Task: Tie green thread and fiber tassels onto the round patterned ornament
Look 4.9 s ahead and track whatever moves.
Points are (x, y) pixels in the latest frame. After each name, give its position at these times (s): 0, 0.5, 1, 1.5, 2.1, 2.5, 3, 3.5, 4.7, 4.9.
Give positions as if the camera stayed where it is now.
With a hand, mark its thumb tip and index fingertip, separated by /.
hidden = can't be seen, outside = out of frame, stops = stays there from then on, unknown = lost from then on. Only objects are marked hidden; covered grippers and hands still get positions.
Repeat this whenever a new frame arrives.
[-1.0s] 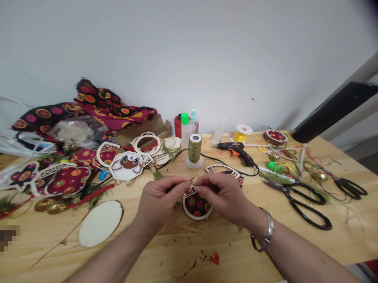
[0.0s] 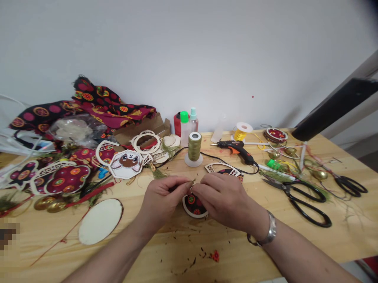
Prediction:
left hand: (191, 185)/(195, 186) (198, 196)/(203, 196) (192, 184)/(194, 191) (188, 178)/(189, 183) (193, 185)/(196, 190) (194, 185)/(197, 191) (193, 183)/(196, 191) (194, 187)/(199, 184) (192, 181)/(192, 184) (196, 185)/(196, 191)
right hand: (200, 193)/(197, 195) (202, 185)/(198, 189) (197, 183)/(196, 181) (201, 178)/(202, 194) (195, 187)/(192, 181) (196, 183)/(195, 187) (200, 180)/(200, 185) (199, 180)/(199, 186) (202, 175)/(196, 177) (204, 176)/(197, 179)

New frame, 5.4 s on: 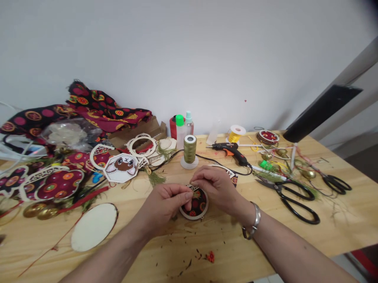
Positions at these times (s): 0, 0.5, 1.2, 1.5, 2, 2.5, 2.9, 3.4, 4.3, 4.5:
green thread tassel: (191, 187) (187, 183) (189, 184) (189, 187) (188, 183) (190, 183) (191, 184) (190, 184) (184, 180) (184, 182)
left hand: (194, 193)/(191, 208) (186, 183)/(186, 195) (187, 184)/(189, 192) (188, 185)/(191, 192) (185, 183)/(190, 195) (187, 185)/(191, 191) (188, 186)/(192, 194) (188, 185)/(191, 190) (182, 180)/(183, 185) (182, 182)/(184, 183)
right hand: (195, 181)/(191, 187) (190, 187)/(187, 184) (190, 185)/(187, 182) (191, 185)/(190, 186) (192, 182)/(193, 188) (193, 182)/(193, 187) (194, 182)/(193, 187) (192, 183)/(190, 183) (193, 187)/(187, 191) (193, 192)/(187, 192)

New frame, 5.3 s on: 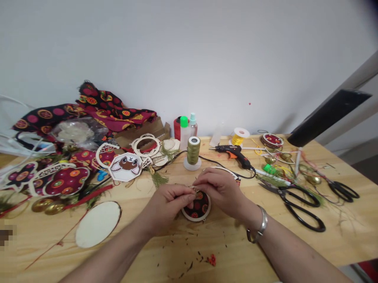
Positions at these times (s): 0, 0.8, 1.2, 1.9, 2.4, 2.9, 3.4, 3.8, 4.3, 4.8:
green thread tassel: (194, 188) (191, 182) (191, 183) (188, 179) (187, 179) (193, 189) (193, 187) (195, 186) (195, 186) (191, 179)
left hand: (196, 197)/(197, 206) (190, 185)/(190, 195) (189, 186)/(193, 190) (186, 183)/(188, 194) (188, 182)/(186, 195) (196, 191)/(193, 205) (193, 191)/(197, 197) (193, 192)/(199, 188) (191, 193)/(197, 188) (186, 185)/(190, 186)
right hand: (199, 185)/(193, 188) (196, 186)/(192, 186) (195, 185)/(192, 189) (195, 184)/(191, 184) (204, 176)/(199, 181) (194, 192)/(193, 188) (194, 184)/(196, 189) (194, 183)/(198, 189) (195, 183)/(198, 187) (194, 180)/(191, 189)

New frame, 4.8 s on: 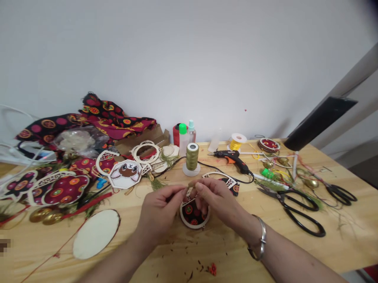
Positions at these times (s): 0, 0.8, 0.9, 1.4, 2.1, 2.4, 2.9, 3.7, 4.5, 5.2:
green thread tassel: (191, 186) (194, 196) (194, 194) (190, 189) (192, 198) (193, 189) (189, 187) (189, 187) (188, 189) (186, 190)
left hand: (186, 191)/(190, 192) (194, 201)/(197, 206) (192, 197)/(193, 205) (188, 190)/(190, 194) (199, 206)/(199, 216) (190, 192)/(191, 201) (188, 188)/(189, 189) (188, 188)/(189, 188) (187, 189)/(187, 193) (186, 190)/(184, 195)
right hand: (193, 186)/(190, 195) (197, 191)/(195, 195) (195, 189)/(195, 193) (193, 192)/(189, 198) (196, 194)/(192, 200) (194, 187)/(194, 194) (191, 191)/(190, 198) (193, 193)/(189, 200) (191, 197)/(186, 205) (191, 204)/(190, 214)

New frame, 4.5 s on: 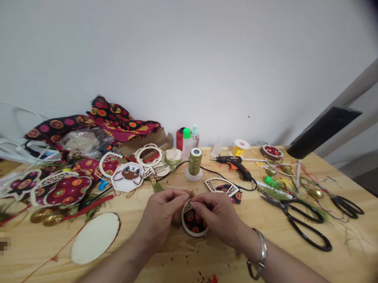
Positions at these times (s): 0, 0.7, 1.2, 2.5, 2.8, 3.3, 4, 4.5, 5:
green thread tassel: (191, 194) (189, 195) (191, 199) (195, 199) (196, 198) (191, 194) (195, 203) (196, 198) (193, 194)
left hand: (190, 195)/(189, 199) (189, 195)/(187, 201) (193, 202)/(193, 205) (193, 200)/(194, 203) (194, 199)/(196, 200) (191, 194)/(191, 196) (200, 210)/(204, 211) (195, 200)/(196, 206) (192, 196)/(194, 197)
right hand: (193, 203)/(188, 211) (193, 210)/(192, 220) (196, 216)/(197, 218) (196, 203)/(192, 196) (199, 201)/(195, 188) (198, 201)/(196, 204) (202, 206)/(194, 211) (198, 198)/(197, 199) (197, 198)/(195, 201)

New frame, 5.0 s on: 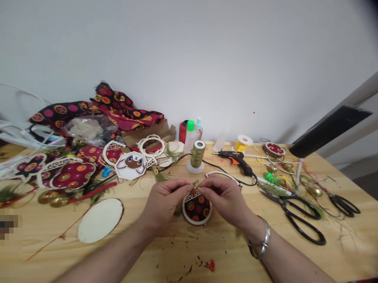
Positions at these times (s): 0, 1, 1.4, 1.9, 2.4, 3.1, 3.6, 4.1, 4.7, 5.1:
green thread tassel: (196, 185) (194, 185) (196, 184) (195, 184) (192, 187) (198, 192) (196, 187) (197, 191) stops
left hand: (194, 187)/(196, 188) (192, 186)/(194, 185) (192, 185)/(192, 184) (193, 184)/(194, 193) (192, 183)/(192, 193) (199, 194)/(197, 207) (195, 187)/(194, 196) (198, 190)/(195, 201) (197, 189)/(197, 198) (197, 191)/(199, 198)
right hand: (199, 189)/(197, 192) (195, 200)/(195, 201) (194, 188)/(201, 183) (201, 183)/(200, 186) (204, 190)/(197, 192) (198, 188)/(198, 189) (199, 187)/(196, 189) (199, 189)/(199, 189) (197, 190)/(197, 187) (198, 190)/(201, 191)

